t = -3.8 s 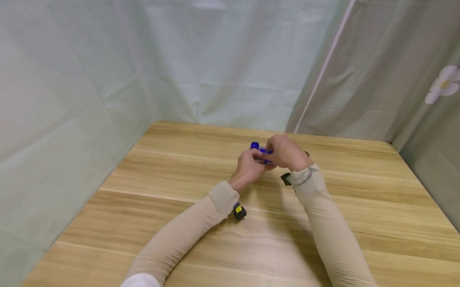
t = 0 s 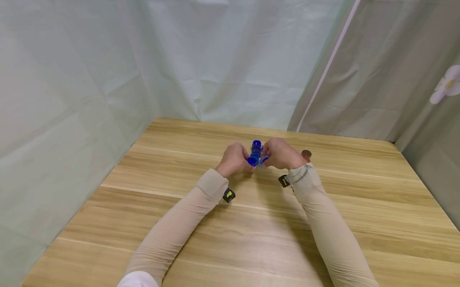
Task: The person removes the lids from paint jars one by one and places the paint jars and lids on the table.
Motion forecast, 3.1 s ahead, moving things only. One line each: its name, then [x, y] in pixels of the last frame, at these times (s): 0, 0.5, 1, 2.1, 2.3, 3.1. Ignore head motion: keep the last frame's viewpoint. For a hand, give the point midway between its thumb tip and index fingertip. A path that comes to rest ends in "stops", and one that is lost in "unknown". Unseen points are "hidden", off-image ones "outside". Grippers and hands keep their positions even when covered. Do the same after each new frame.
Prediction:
clear lid with dark blue paint: hidden [263, 158] [262, 164] [263, 170] stops

